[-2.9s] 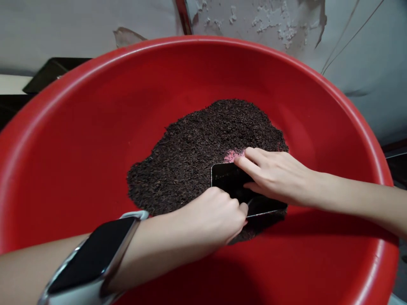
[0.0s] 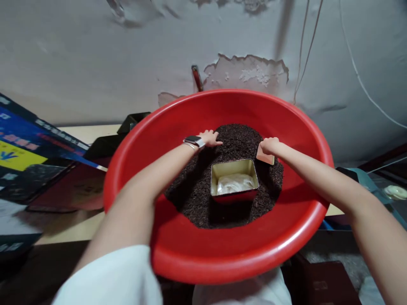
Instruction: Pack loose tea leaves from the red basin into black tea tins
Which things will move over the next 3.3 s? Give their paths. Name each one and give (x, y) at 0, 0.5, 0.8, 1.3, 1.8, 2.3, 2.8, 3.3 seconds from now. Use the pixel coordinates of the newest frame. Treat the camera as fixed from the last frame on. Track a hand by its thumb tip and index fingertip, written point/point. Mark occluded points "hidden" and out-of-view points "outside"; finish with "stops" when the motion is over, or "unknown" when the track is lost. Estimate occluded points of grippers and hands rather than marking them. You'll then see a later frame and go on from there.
clear plastic liner bag: (235, 183) (235, 183) (235, 179) (235, 170) (238, 169) (243, 164) (241, 168) (233, 175)
left hand: (223, 143)/(218, 135) (232, 147)/(229, 142) (231, 153)/(230, 152) (232, 144)/(230, 147) (222, 163)/(220, 166) (233, 167)/(243, 166) (226, 162)/(223, 164) (222, 191)/(207, 187)

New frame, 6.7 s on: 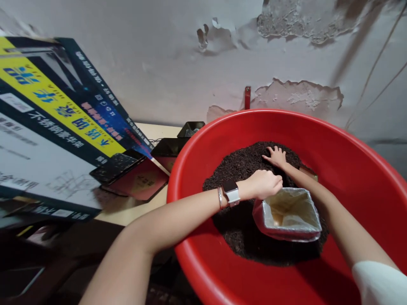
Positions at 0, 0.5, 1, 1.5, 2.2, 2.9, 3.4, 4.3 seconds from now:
left hand: (280, 182)/(274, 187) (282, 183)/(276, 186) (281, 184)/(275, 188) (273, 174)/(268, 181) (286, 179)/(280, 186) (285, 184)/(275, 195) (285, 184)/(275, 196) (251, 188)/(248, 174)
right hand: (263, 155)/(269, 148) (261, 156)/(264, 156) (247, 154)/(249, 153) (283, 181)/(281, 179) (271, 210)/(271, 205) (269, 209)/(270, 205) stops

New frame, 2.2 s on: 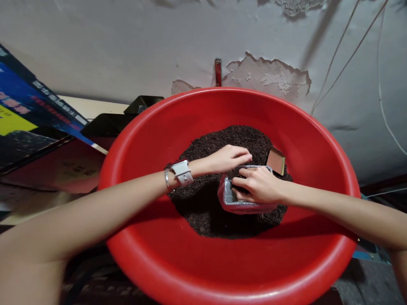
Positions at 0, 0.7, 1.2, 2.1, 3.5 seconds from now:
left hand: (251, 159)/(246, 167) (250, 164)/(241, 176) (250, 165)/(241, 177) (222, 173)/(219, 159) (259, 161)/(259, 152)
right hand: (235, 190)/(237, 186) (233, 190)/(235, 186) (232, 189)/(235, 186) (232, 191)/(232, 187) (264, 135)/(268, 153)

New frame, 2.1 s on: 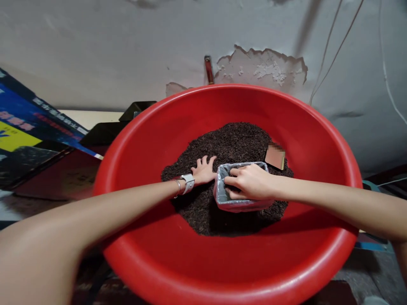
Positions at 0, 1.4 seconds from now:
left hand: (220, 172)/(217, 158) (250, 158)/(250, 148)
right hand: (227, 189)/(228, 185) (255, 130)/(260, 148)

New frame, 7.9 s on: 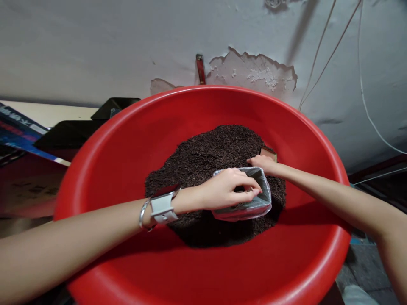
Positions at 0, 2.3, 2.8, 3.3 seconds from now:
right hand: (247, 169)/(250, 167) (223, 189)/(218, 193) (225, 186)/(223, 196) (231, 183)/(219, 186)

